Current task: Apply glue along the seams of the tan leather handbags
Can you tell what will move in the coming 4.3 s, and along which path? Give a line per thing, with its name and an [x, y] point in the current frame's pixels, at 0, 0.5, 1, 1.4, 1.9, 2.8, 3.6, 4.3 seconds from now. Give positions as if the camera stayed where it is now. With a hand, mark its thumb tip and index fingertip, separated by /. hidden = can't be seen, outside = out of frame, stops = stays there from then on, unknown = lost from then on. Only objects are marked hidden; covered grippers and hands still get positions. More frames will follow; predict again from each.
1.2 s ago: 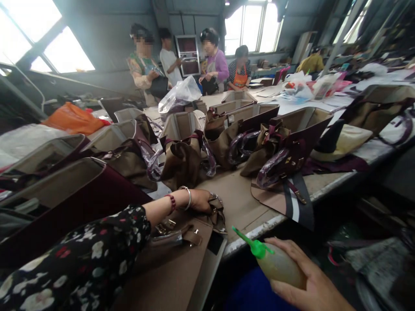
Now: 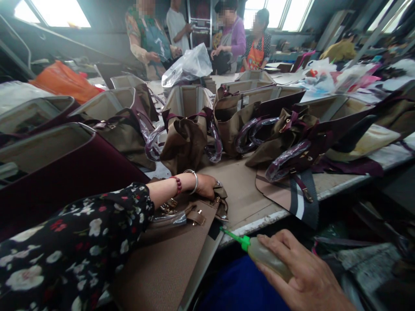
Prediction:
glue bottle with green nozzle: [267, 257] [263, 269] [264, 265] [260, 269] [258, 274] [259, 271] [259, 273] [263, 253]
right hand: [264, 261]/[258, 243] [263, 269]/[255, 252] [262, 270]/[254, 251] [266, 269]/[251, 254] [264, 272]/[248, 255] [264, 276]/[249, 258] [266, 280]/[249, 265] [265, 258]/[255, 240]

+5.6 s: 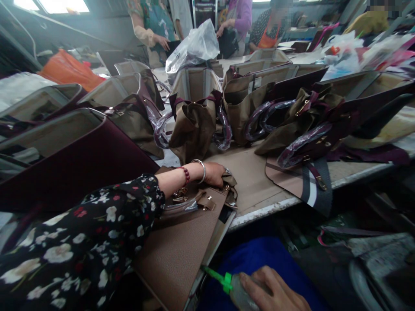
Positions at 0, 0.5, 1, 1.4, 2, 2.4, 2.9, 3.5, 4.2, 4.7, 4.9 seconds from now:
glue bottle with green nozzle: hidden hidden [310, 294] [271, 236] [264, 219] [264, 219] [266, 213] [271, 221] [263, 226] [261, 234] [259, 245]
tan leather handbag: [183, 239] [177, 245] [196, 193] [203, 200] [200, 198] [201, 195] [201, 193] [197, 204] [194, 210] [191, 211] [188, 214]
left hand: [221, 188]/[225, 185] [217, 183]/[221, 182] [209, 142]/[219, 142] [209, 150]/[208, 153] [206, 151]/[205, 154] [211, 148]/[209, 151] [210, 148]/[212, 151] [187, 169]/[200, 176] [178, 183]/[199, 189] [175, 185]/[199, 188] [172, 189]/[196, 193]

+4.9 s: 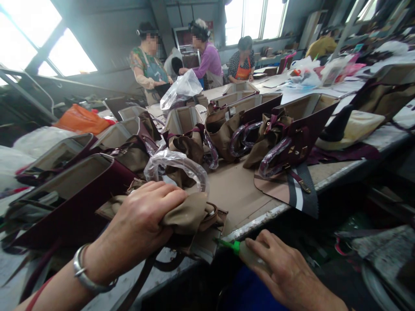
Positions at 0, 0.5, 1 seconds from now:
glue bottle with green nozzle: [252, 255] [255, 253] [254, 236]
tan leather handbag: [178, 228] [171, 243] [175, 231]
left hand: [165, 209]/[183, 210] [152, 232]/[180, 220] [166, 213]/[182, 210]
right hand: [256, 259]/[246, 246] [258, 257]/[249, 243] [259, 243]/[249, 230]

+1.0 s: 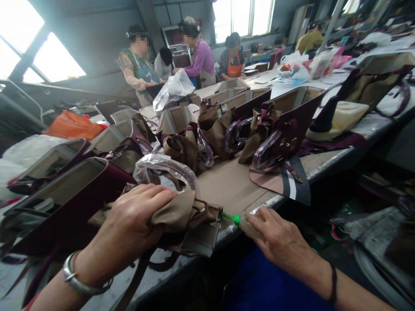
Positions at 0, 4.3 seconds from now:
glue bottle with green nozzle: [251, 226] [258, 242]
right hand: [256, 232]/[246, 221] [260, 247]/[253, 237]

